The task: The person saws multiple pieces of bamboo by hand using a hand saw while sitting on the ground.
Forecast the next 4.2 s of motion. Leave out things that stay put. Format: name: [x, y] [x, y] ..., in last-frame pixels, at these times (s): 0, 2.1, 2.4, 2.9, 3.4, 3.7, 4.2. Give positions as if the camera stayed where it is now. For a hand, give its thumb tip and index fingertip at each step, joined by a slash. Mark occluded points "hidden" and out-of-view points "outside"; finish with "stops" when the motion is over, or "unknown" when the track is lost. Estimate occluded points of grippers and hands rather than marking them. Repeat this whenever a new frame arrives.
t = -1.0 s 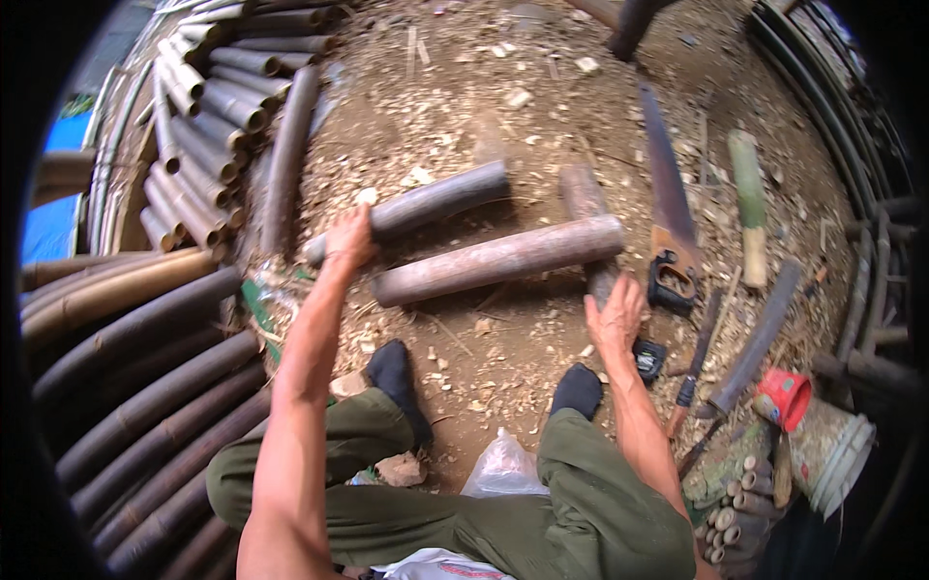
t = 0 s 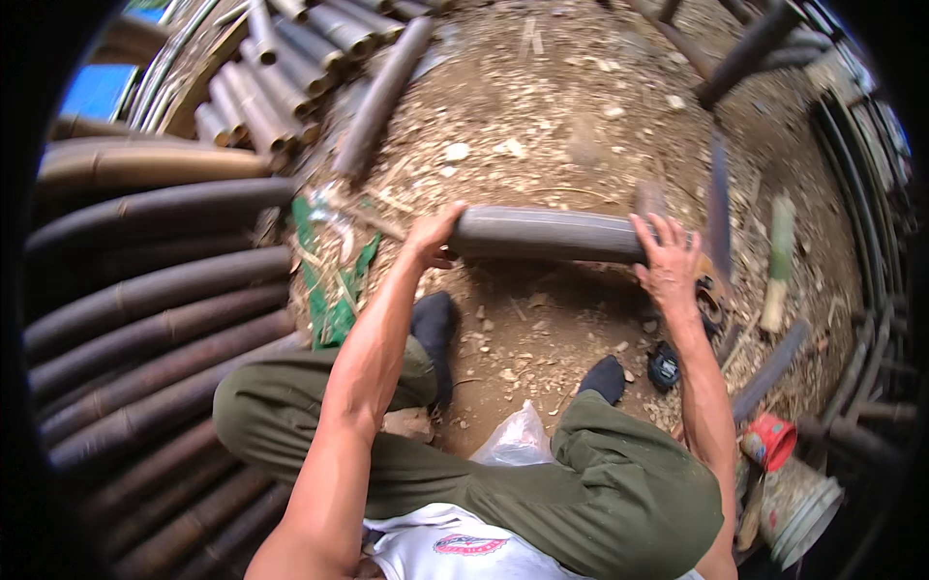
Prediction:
dark gray bamboo tube: [544, 233] [430, 171] stops
hand saw: [718, 232] [723, 345] [717, 350] [705, 327] [685, 296] [673, 365] [670, 359]
left hand: [457, 205]/[445, 224] [556, 233]/[547, 187] [627, 258]/[635, 210] [663, 244]/[633, 221] [663, 245]/[637, 225] [660, 260]/[640, 227] [636, 270]/[639, 231]
right hand: [634, 266]/[632, 214] [707, 442]/[726, 413] [689, 450]/[708, 420] [682, 421]/[710, 388] [662, 388]/[689, 355] [658, 463]/[678, 441] [651, 471]/[670, 448]

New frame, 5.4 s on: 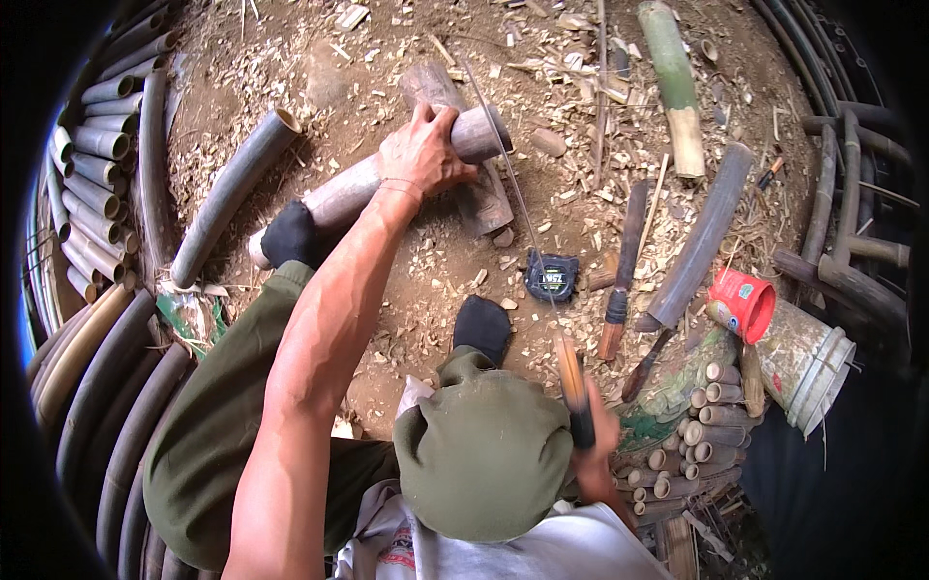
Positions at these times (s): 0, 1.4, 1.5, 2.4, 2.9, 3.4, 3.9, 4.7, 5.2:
hand saw: [544, 275] [556, 309] [537, 231] [525, 173] [514, 138] [518, 172] [544, 245] [509, 150] [515, 163]
right hand: [566, 399]/[588, 365] [578, 441]/[600, 408] [557, 348]/[581, 299] [544, 292]/[567, 239] [531, 254]/[555, 201] [537, 290]/[562, 239] [569, 369]/[590, 329] [531, 275]/[554, 224] [535, 289]/[554, 238]

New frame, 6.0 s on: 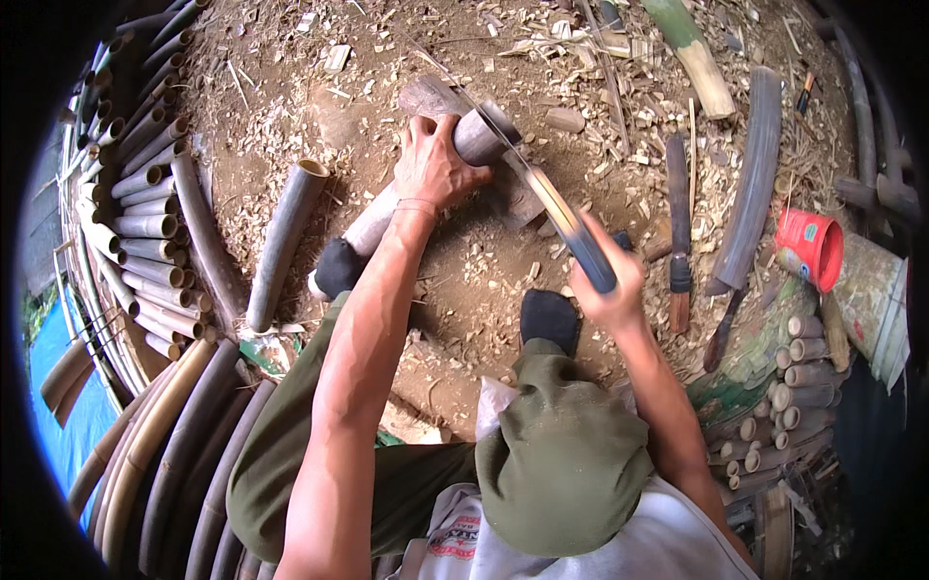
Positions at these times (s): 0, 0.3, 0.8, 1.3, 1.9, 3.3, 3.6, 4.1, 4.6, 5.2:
dark gray bamboo tube: [283, 242] [283, 242] [283, 242] [283, 242] [283, 242] [311, 216] [322, 194] [289, 245] stops
pinkish-brown bamboo tube: [395, 200] [404, 196] [377, 217] [414, 208] [414, 208] [414, 208] [414, 208] [414, 208] [420, 201] [732, 146]
long dark brown bamboo tube: [205, 239] [205, 239] [205, 239] [184, 278] [153, 288] [664, 110] [608, 67] [514, 75] [277, 193] [420, 189]
hand saw: [520, 159] [567, 244] [512, 118] [540, 71] [542, 59] stops
left hand: [483, 167]/[451, 118] [476, 168]/[438, 127] [466, 171]/[427, 137] [259, 276]/[240, 292] [220, 307]/[236, 296] [306, 284]/[280, 240] [321, 265]/[292, 225] [320, 236]/[275, 187] [283, 280]/[254, 225] [388, 260]/[369, 204]
right hand: [578, 266]/[585, 212] [627, 379]/[641, 331] [552, 200]/[565, 145] [624, 189]/[613, 150] [407, 286]/[404, 229] [405, 233]/[361, 211] [557, 134]/[606, 76] [568, 207]/[597, 121] [468, 176]/[429, 152] [711, 206]/[749, 188]

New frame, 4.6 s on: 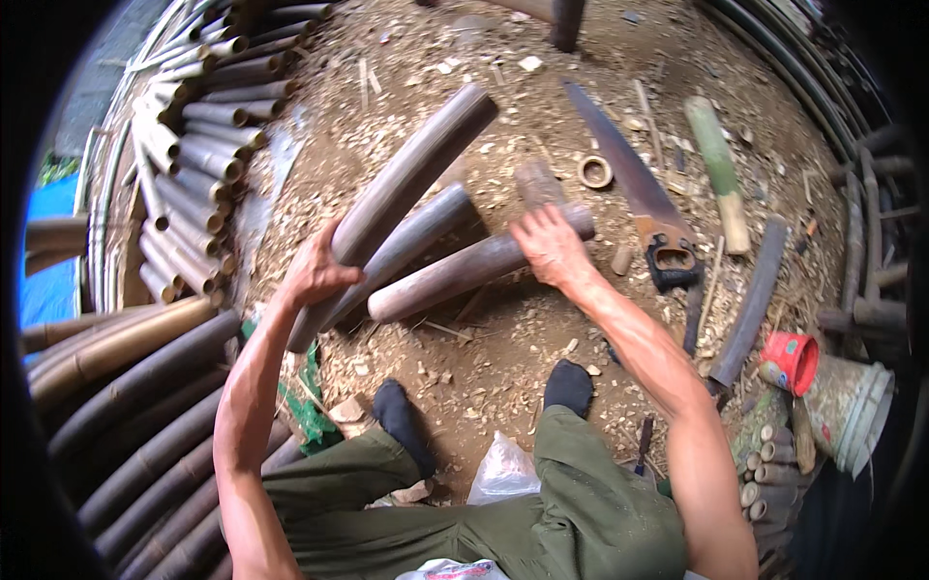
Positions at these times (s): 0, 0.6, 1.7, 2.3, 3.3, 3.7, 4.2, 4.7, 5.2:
dark gray bamboo tube: [404, 246] [404, 246] [408, 265] [455, 261] [451, 256] [346, 268] [364, 251] stops
pinkish-brown bamboo tube: [482, 262] [736, 269] stops
long dark brown bamboo tube: [389, 196] [488, 251] [480, 257] [480, 257] [480, 257] [480, 257] [459, 247] [469, 254] [467, 258]
hand saw: [643, 191] [643, 191] [643, 191] [641, 192] [650, 255] [701, 279] [668, 308] [609, 292] [592, 262]
left hand: [356, 274]/[345, 214] [444, 300]/[447, 246] [320, 286]/[329, 302] [327, 288]/[338, 300] [329, 282]/[332, 292] [279, 282]/[259, 296] [540, 253]/[527, 197] [557, 219]/[524, 211] [555, 223]/[521, 216]
right hand: [537, 252]/[515, 222] [713, 315]/[743, 304] [542, 208]/[556, 179] [647, 285]/[653, 244] [626, 334]/[643, 296] [699, 386]/[710, 336] [668, 409]/[686, 370] [630, 406]/[651, 361] [612, 373]/[627, 331]

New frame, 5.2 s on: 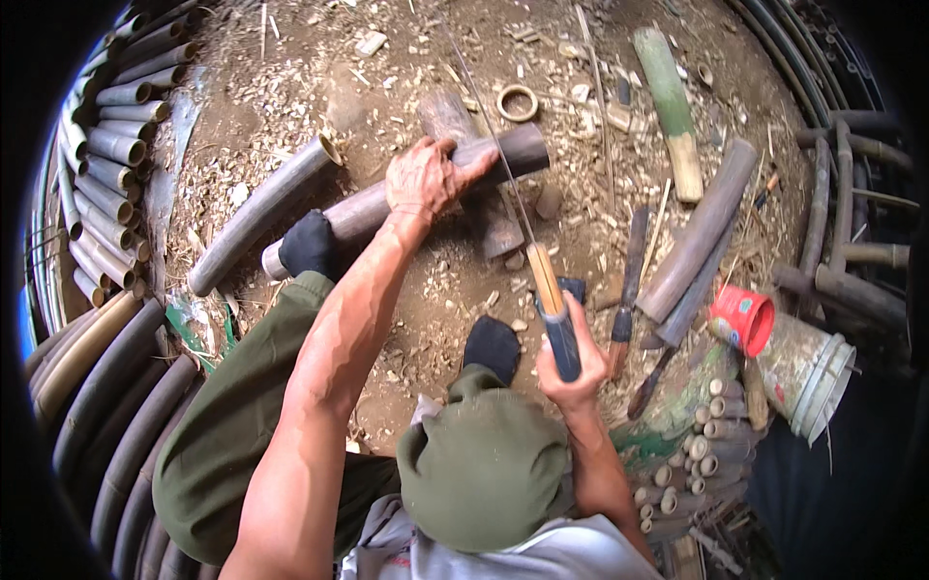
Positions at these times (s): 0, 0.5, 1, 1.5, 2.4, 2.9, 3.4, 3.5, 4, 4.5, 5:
long dark brown bamboo tube: [392, 200] [394, 198] [402, 196] [390, 197] [392, 194] [392, 195] [402, 192] [392, 191] [432, 187] [442, 189] [433, 188]
hand saw: [524, 217] [538, 248] [549, 278] [552, 325] [546, 299] [545, 301] [534, 234] [515, 188] [517, 192] [530, 189] [531, 233]
left hand: [488, 162]/[449, 152] [491, 156]/[454, 143] [482, 198]/[461, 149] [477, 192]/[457, 141] [477, 190]/[457, 141] [478, 193]/[457, 145] [479, 197]/[460, 146] [477, 190]/[456, 142] [538, 176]/[528, 158] stops
right hand: [550, 341]/[569, 295] [560, 375]/[580, 335] [561, 399]/[585, 364] [569, 428]/[589, 394] [570, 411]/[588, 372] [565, 396]/[585, 359] [550, 351]/[570, 306] [536, 303]/[558, 252] [533, 311]/[552, 255] [535, 320]/[555, 264] [547, 354]/[566, 305]

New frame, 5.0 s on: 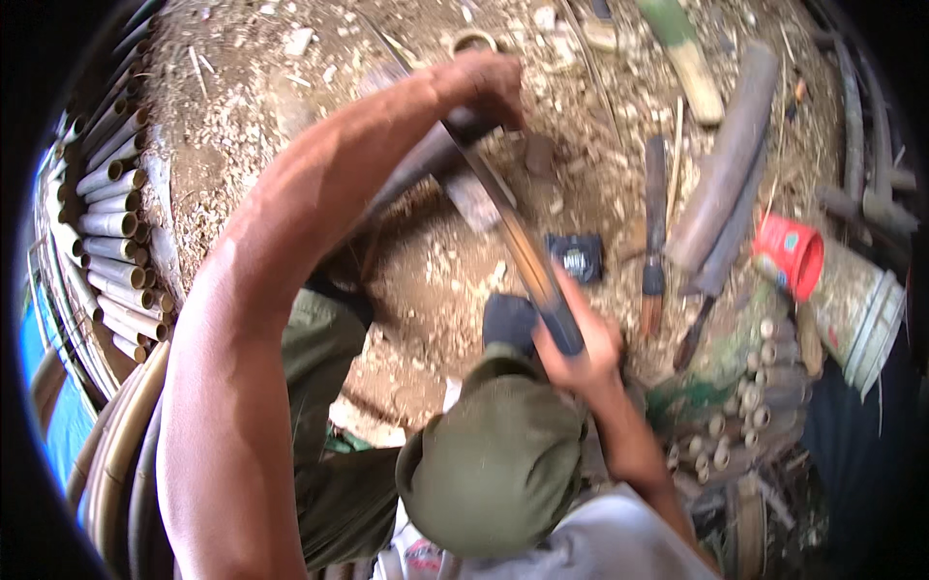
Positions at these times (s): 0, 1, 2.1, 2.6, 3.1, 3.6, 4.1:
long dark brown bamboo tube: [406, 171] [397, 176] [405, 172] [364, 195] stops
hand saw: [504, 210] [530, 268] [555, 294] [569, 109] outside stops
thin bamboo ring: [473, 43] [473, 43] [473, 43] [473, 43] [479, 64] hidden hidden
short bamboo stub: hidden hidden hidden outside [372, 139] [717, 279] hidden
left hand: [518, 124]/[505, 112] [517, 126]/[502, 108] [515, 128]/[501, 109] outside [339, 102]/[377, 109] [646, 374]/[706, 243] [277, 310]/[256, 284]
right hand: [559, 335]/[571, 279] [577, 385]/[593, 336] [596, 389]/[609, 351] [593, 207]/[610, 160] [486, 84]/[493, 82] [740, 315]/[726, 261] unknown

